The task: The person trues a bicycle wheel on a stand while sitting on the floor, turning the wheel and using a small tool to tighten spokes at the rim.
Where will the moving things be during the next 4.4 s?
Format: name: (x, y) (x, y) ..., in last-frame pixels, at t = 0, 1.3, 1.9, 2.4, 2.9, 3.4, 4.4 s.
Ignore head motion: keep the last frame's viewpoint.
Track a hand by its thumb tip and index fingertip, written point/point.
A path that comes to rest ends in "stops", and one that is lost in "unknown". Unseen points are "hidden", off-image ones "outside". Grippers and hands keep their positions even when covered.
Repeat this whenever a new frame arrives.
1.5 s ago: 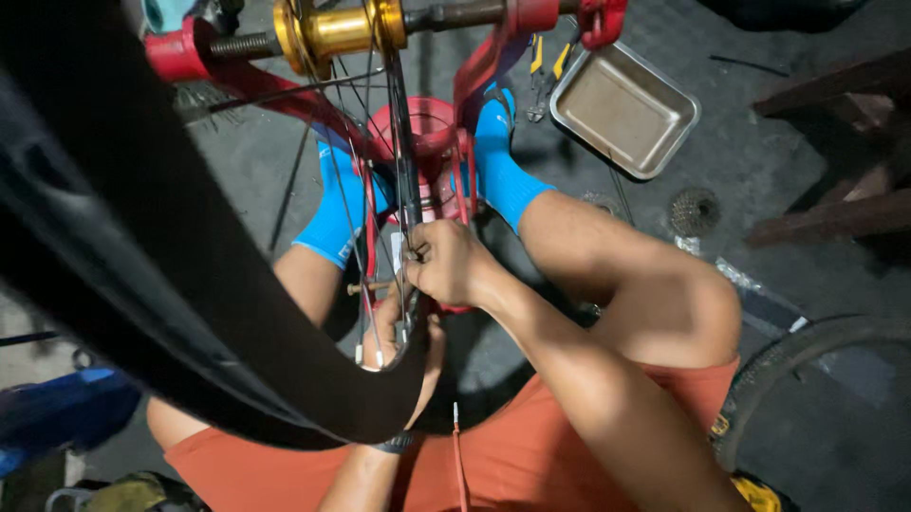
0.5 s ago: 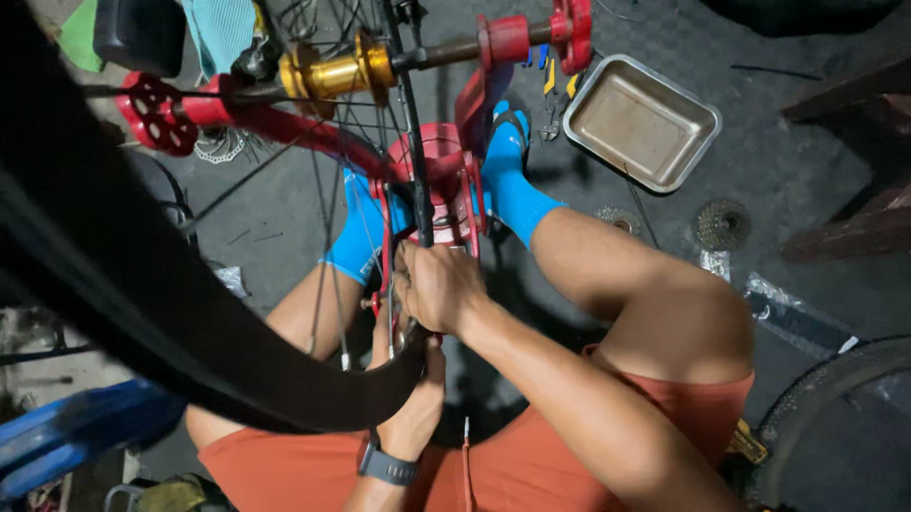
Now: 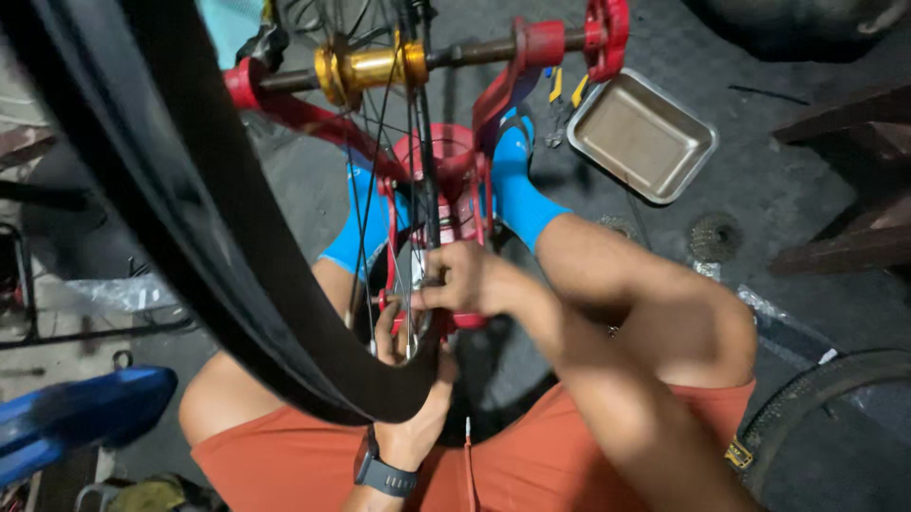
small metal spoke wrench: (431, 280) (420, 283) (438, 274) (443, 272) (443, 280) (422, 282) (451, 277)
left hand: (444, 345)/(425, 310) (447, 350)/(399, 304) (442, 347)/(396, 296) (444, 343)/(397, 287) (445, 340)/(404, 296) (445, 337)/(387, 288) (443, 343)/(409, 304)
right hand: (417, 304)/(443, 291) (410, 292)/(431, 293) (421, 291)/(419, 281) (419, 279)/(426, 290) (424, 296)/(441, 284) (433, 275)/(434, 283) (424, 299)/(439, 295)

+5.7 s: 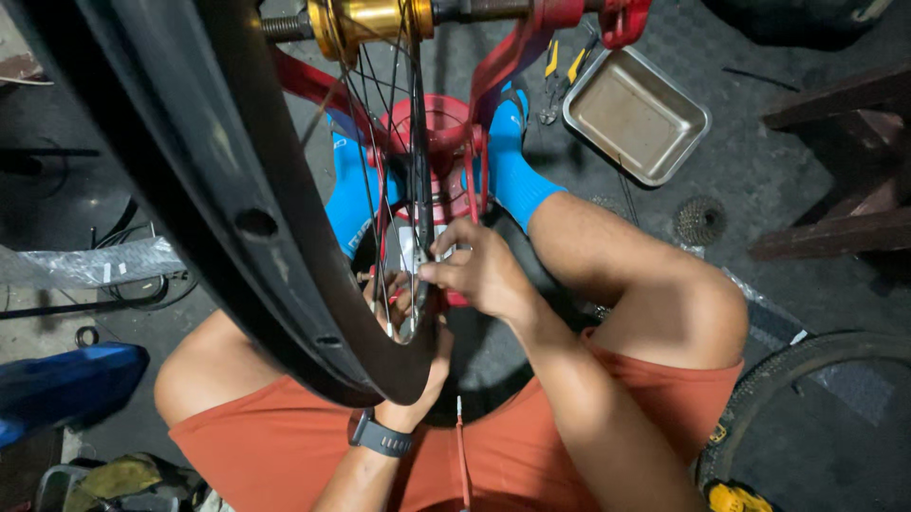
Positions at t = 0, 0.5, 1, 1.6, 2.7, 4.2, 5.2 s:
small metal spoke wrench: (443, 255) (423, 262) (418, 265) (423, 255) (436, 259) (425, 255) (416, 260)
right hand: (424, 273)/(434, 253) (415, 254)/(418, 269) (439, 267)/(431, 253) (400, 264)/(396, 260) (422, 273)/(431, 265) (399, 257)/(405, 260) (410, 271)/(434, 245)

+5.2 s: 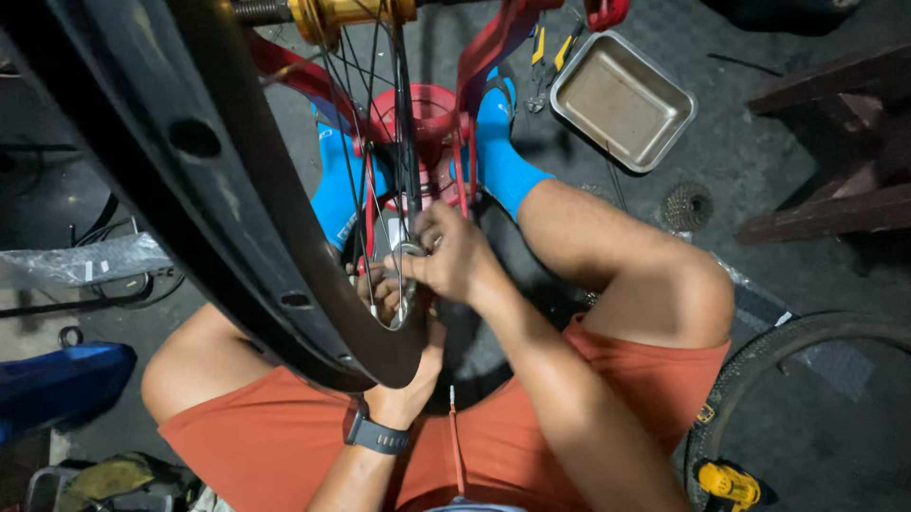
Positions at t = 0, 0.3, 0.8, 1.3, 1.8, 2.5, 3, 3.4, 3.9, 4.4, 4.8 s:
black bicycle wheel with gold hub: (353, 9) (357, 9) (351, 14) (361, 17) (347, 18) (349, 13) (352, 16) (355, 21) (352, 22) (338, 26) (343, 23)
left hand: (437, 316)/(408, 280) (435, 320)/(399, 271) (434, 321)/(419, 284) (436, 317)/(430, 284) (430, 314)/(428, 281) (433, 314)/(427, 282) (434, 313)/(388, 262) (433, 319)/(424, 283) (436, 320)/(396, 273) (433, 318)/(423, 280) (435, 314)/(379, 263)
right hand: (402, 263)/(426, 237) (418, 246)/(415, 253) (396, 262)/(393, 249) (412, 267)/(426, 255) (422, 260)/(423, 256) (412, 259)/(415, 252) (418, 260)/(418, 254) (403, 247)/(408, 257) (397, 251)/(404, 232) (409, 261)/(422, 248) (419, 247)/(418, 255)

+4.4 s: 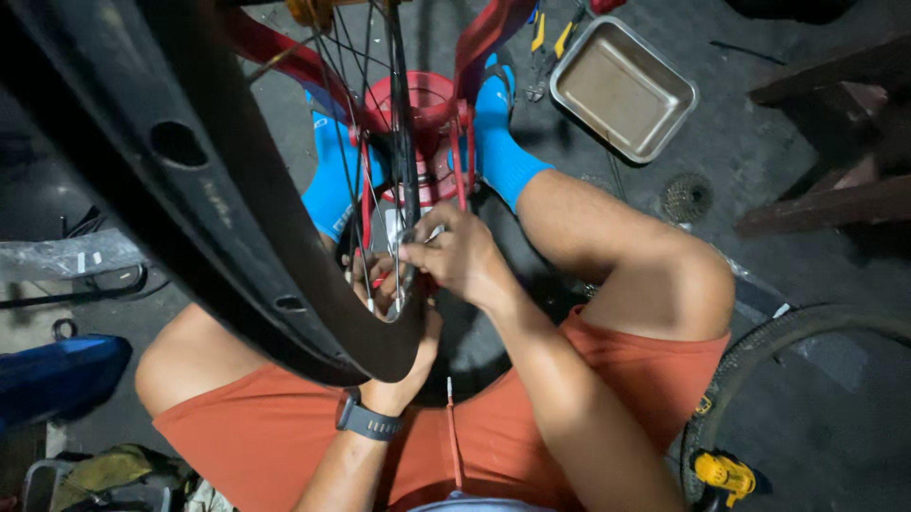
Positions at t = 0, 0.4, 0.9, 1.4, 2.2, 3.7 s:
black bicycle wheel with gold hub: (325, 4) (330, 1) (309, 5) (321, 6) (316, 12) (178, 23)
small metal spoke wrench: (414, 238) (405, 252) (404, 234) (409, 241) (437, 229) (508, 305)
left hand: (428, 309)/(417, 270) (430, 304)/(372, 252) (428, 310)/(367, 252) (430, 310)/(403, 265) (435, 306)/(395, 262) (362, 328)/(327, 156)
right hand: (403, 251)/(416, 238) (413, 237)/(412, 244) (388, 242)/(385, 238) (386, 244)/(402, 224) (415, 232)/(438, 227) (516, 286)/(498, 279)

